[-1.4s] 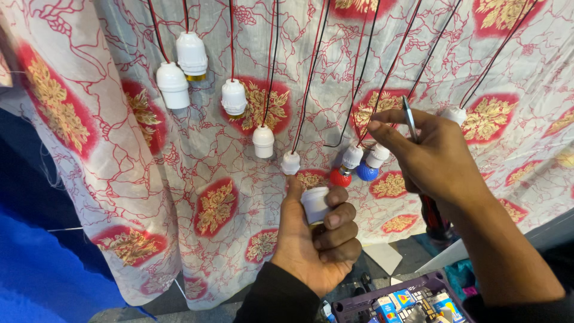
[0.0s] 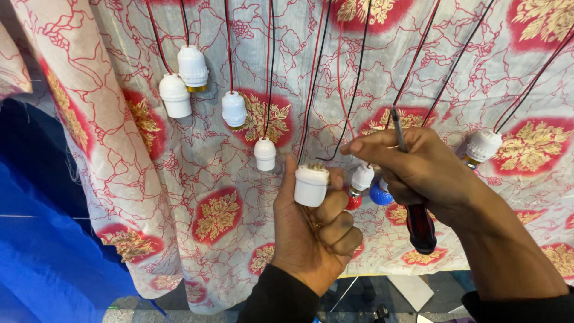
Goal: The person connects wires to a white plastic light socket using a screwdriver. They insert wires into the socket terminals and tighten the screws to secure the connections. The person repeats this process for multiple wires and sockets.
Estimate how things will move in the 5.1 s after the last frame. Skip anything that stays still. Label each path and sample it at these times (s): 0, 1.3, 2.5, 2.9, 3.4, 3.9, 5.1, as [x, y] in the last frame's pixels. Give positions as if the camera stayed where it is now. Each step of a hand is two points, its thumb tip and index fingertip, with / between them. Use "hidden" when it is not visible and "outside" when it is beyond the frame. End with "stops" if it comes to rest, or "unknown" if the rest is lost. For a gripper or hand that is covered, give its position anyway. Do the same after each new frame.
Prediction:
white plastic light socket: [311, 186] [329, 201] [334, 200] stops
screwdriver with red and black handle: [413, 197] [440, 198] [440, 213] [438, 215] [424, 222] [412, 227] [404, 229]
loose red wire: [339, 76] [345, 93] [399, 91] [402, 90] [396, 91] [393, 94] [381, 95]
loose black wire: [356, 85] [356, 85] [390, 92] [390, 92] [388, 93] [387, 94] [342, 99]
left hand: [285, 156]/[336, 184] [309, 170]/[347, 201] [298, 169]/[344, 198] [299, 170]/[347, 198] [297, 170]/[348, 193] [292, 167]/[340, 187] [293, 171]/[342, 186]
right hand: [364, 151]/[350, 158] [372, 176]/[371, 175] [380, 169]/[383, 166] [383, 165]/[385, 164] [371, 174]/[364, 175] [367, 176]/[362, 183] [361, 180]/[350, 185]

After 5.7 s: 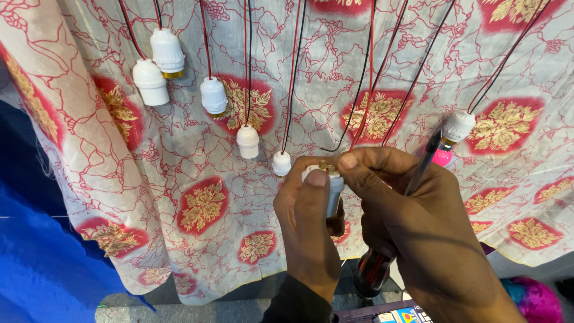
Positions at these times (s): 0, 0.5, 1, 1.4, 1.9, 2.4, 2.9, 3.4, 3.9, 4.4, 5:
white plastic light socket: [331, 190] [307, 175] [279, 173] [278, 171] [286, 172] [276, 179] [342, 192] [357, 191] [359, 195] [357, 195] [360, 206]
screwdriver with red and black handle: [400, 214] [414, 216] [414, 203] [396, 209] [367, 198] [427, 221] [484, 182] [500, 186] [504, 183] [495, 182] [509, 181]
loose red wire: [371, 76] [364, 76] [310, 76] [301, 77] [315, 77] [297, 77] [409, 68] [409, 83] [426, 83] [416, 87] [412, 91]
small brass screw: hidden hidden hidden [309, 217] [336, 197] [363, 178] [390, 159] [390, 177] [391, 182] [389, 184] [391, 199]
left hand: [312, 172]/[343, 175] [277, 158]/[321, 171] [253, 167]/[294, 168] [251, 164]/[295, 167] [256, 164]/[301, 165] [252, 167]/[290, 165] [324, 163]/[356, 186] [383, 190]/[382, 191] [388, 197]/[382, 201] [385, 198]/[376, 195] [394, 217]/[359, 215]
right hand: [352, 167]/[341, 177] [356, 164]/[345, 166] [340, 203]/[345, 191] [332, 223]/[326, 209] [322, 226]/[326, 216] [360, 194]/[365, 198] [410, 155]/[412, 164] [409, 179]/[410, 168] [415, 187]/[408, 176] [415, 187]/[406, 179] [421, 208]/[412, 189]

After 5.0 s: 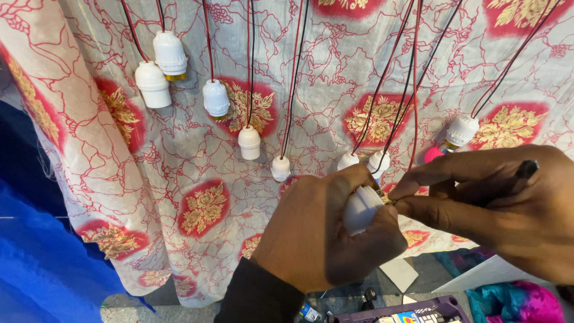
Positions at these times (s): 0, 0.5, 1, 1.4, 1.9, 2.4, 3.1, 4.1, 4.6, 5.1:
white plastic light socket: [361, 209] [359, 211] [354, 211] [356, 216] [348, 212] [347, 215] [340, 202] [340, 216] [339, 224] [342, 228]
screwdriver with red and black handle: [511, 186] [492, 192] [466, 224] [480, 211] [488, 216] [475, 206] [457, 201] [468, 219] [461, 226] [457, 229]
loose red wire: [415, 94] [400, 96] [384, 97] [398, 102] [390, 101] [399, 96] [392, 84] [389, 98] [383, 107] [387, 108]
small brass screw: [392, 202] [383, 203] [376, 200] [381, 207] [375, 205] [370, 206] [369, 194] [369, 208] [365, 221] [365, 226]
left hand: [396, 222]/[361, 218] [389, 224]/[356, 215] [385, 226]/[351, 205] [394, 239]/[358, 214] [383, 229]/[356, 211] [385, 226]/[361, 207] [369, 205]/[351, 202] [376, 233]/[353, 208] [369, 243]/[351, 221] [375, 261]/[344, 234]
right hand: [422, 212]/[413, 192] [405, 206]/[397, 191] [396, 195]/[394, 199] [395, 209]/[390, 201] [399, 211]/[393, 181] [402, 208]/[397, 199] [459, 186]/[436, 172] [440, 234]/[417, 208] [432, 234]/[399, 213] [414, 245]/[399, 215]

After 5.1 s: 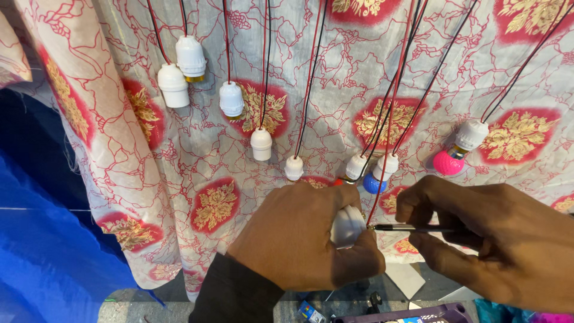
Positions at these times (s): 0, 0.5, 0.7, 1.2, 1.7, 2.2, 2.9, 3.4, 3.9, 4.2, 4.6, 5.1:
white plastic light socket: [347, 226] [344, 226] [343, 226] [342, 229] [347, 227] [348, 227] [352, 230] [356, 231] [362, 228] [366, 235] [364, 236] [353, 227]
screwdriver with red and black handle: [462, 232] [460, 232] [463, 238] [459, 238] [463, 239] [474, 243] [468, 250] [466, 235] [465, 242] [478, 238] [463, 245] [464, 244]
loose red wire: [393, 112] [388, 113] [385, 114] [385, 114] [391, 103] [389, 103] [393, 111] [398, 109] [399, 113] [407, 112] [407, 113] [390, 116]
small brass screw: [371, 227] [369, 227] [368, 226] [367, 230] [372, 229] [373, 228] [375, 231] [379, 235] [385, 231] [388, 239] [385, 239] [375, 230]
left hand: [378, 257]/[349, 232] [370, 248]/[343, 232] [372, 254]/[343, 235] [367, 253]/[338, 239] [375, 258]/[349, 232] [377, 263]/[352, 231] [378, 258]/[348, 236] [388, 266]/[359, 238] [390, 258]/[355, 231] [397, 281]/[364, 252] [393, 269]/[368, 236] [380, 258]/[353, 239]
right hand: [419, 247]/[405, 218] [422, 241]/[402, 222] [423, 246]/[397, 225] [407, 249]/[385, 226] [405, 250]/[390, 216] [412, 251]/[387, 228] [417, 255]/[392, 231] [415, 257]/[395, 227] [414, 249]/[395, 224] [413, 249]/[390, 240] [403, 256]/[397, 230] [411, 251]/[399, 226]

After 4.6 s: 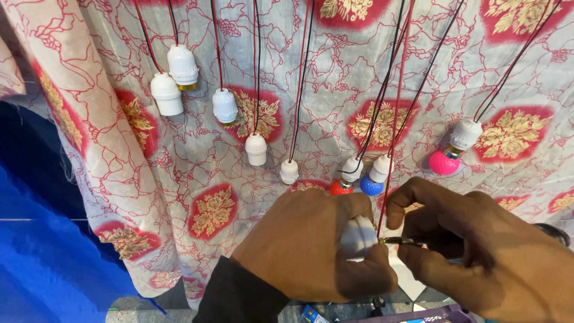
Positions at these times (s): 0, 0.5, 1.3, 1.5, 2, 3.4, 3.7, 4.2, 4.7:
white plastic light socket: [358, 238] [347, 230] [357, 230] [359, 240] [353, 250] [346, 248] [346, 251] [320, 212] [299, 215]
screwdriver with red and black handle: [457, 244] [458, 244] [464, 231] [450, 232] [404, 241] [412, 240] [407, 238] [437, 261] [403, 221]
loose red wire: [396, 117] [380, 119] [388, 117] [390, 115] [391, 115] [381, 116] [387, 116] [345, 109] [346, 100]
small brass screw: [381, 240] [371, 231] [379, 234] [378, 244] hidden hidden hidden hidden hidden
left hand: [387, 270]/[362, 238] [374, 259]/[349, 241] [384, 265]/[349, 236] [383, 281]/[348, 244] [369, 288]/[348, 246] [360, 285]/[334, 244] [361, 292]/[342, 237] [356, 211]/[349, 213] [261, 185]/[325, 208]
right hand: [399, 257]/[393, 231] [406, 251]/[394, 227] [407, 241]/[395, 237] [397, 247]/[387, 249] [374, 252]/[392, 280] [378, 263]/[366, 268] [370, 259]/[372, 276] [398, 176]/[391, 198] [370, 138]/[378, 152]

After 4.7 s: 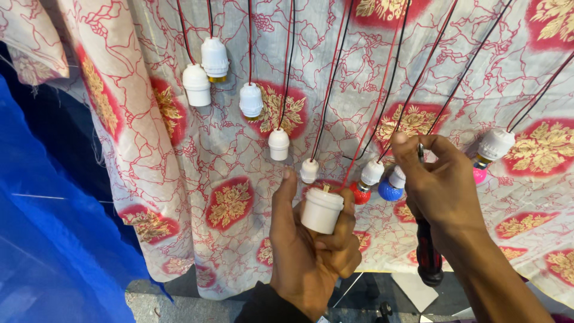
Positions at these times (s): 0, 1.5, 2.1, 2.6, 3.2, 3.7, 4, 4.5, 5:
white plastic light socket: [321, 210] [332, 214] [341, 197] [352, 201] [368, 206] [367, 209] [368, 212] [364, 214] [357, 217]
screwdriver with red and black handle: [425, 226] [422, 220] [438, 236] [432, 242] [415, 238] [410, 247] [413, 246] stops
loose red wire: [378, 99] [399, 99] [384, 94] [411, 91] [401, 91] [390, 93] [407, 94] [407, 92] [399, 91]
loose black wire: [391, 85] [408, 84] [448, 90] [450, 92] [456, 87] [468, 92] [470, 93] [462, 93] [440, 92]
left hand: [285, 178]/[348, 206] [316, 180]/[355, 216] [313, 171]/[352, 182] [325, 171]/[369, 182] [342, 172]/[380, 186] [341, 164]/[379, 196] [345, 167]/[378, 192] [349, 173]/[375, 194] [338, 179]/[372, 199]
right hand: [397, 139]/[403, 154] [378, 156]/[369, 158] [431, 155]/[406, 165] [425, 159]/[399, 170] [416, 157]/[392, 160] [419, 166]/[393, 173] [422, 166]/[397, 171] [422, 170]/[394, 173] [394, 185]/[374, 172]

